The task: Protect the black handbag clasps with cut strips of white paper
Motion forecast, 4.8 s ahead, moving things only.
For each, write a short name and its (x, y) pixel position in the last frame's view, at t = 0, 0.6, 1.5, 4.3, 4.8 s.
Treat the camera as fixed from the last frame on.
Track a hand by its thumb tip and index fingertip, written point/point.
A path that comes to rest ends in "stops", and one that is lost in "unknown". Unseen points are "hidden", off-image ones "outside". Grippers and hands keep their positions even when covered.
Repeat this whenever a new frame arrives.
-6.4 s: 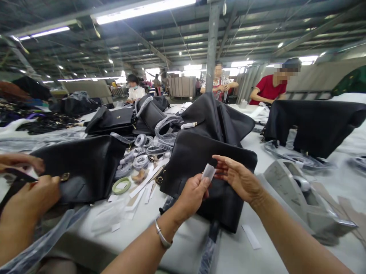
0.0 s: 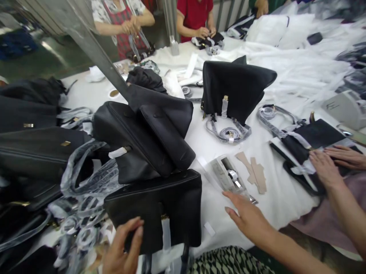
yellow-handled scissors: hidden hidden hidden (160, 67) (185, 131)
left hand: (136, 236)/(134, 224) outside/(157, 265) outside unknown
right hand: (230, 204)/(223, 192) (220, 199)/(218, 192) (199, 178)/(199, 170) (160, 77)/(160, 75) (170, 217)/(172, 205)

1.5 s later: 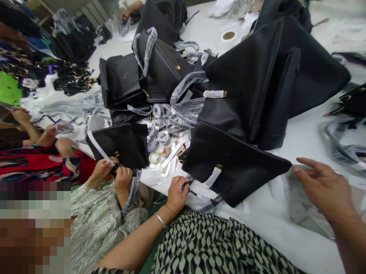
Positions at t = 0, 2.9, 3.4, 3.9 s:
yellow-handled scissors: hidden (356, 1) (316, 114) (277, 228)
right hand: (296, 170)/(295, 164) (333, 23)/(338, 19) (268, 172)/(267, 167) (269, 226)/(273, 224)

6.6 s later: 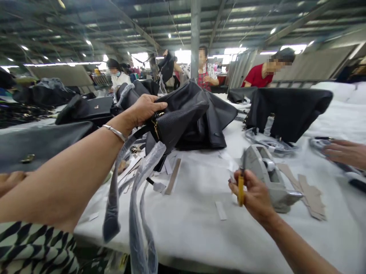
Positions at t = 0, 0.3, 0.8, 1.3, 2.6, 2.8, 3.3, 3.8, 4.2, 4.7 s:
black handbag with gold clasp and wrapped handles: (172, 126) (178, 134) (184, 159) stops
yellow-handled scissors: (241, 179) outside outside hidden outside outside outside outside outside hidden
long white paper strip: (232, 169) (282, 169) outside outside outside outside outside outside outside (133, 220)
left hand: (168, 107)/(166, 109) (190, 124)/(185, 127) (181, 254)/(180, 217) outside (190, 273)/outside outside outside outside outside (132, 230)/(136, 236)
right hand: (232, 182)/(235, 178) (316, 214)/(315, 197) unknown

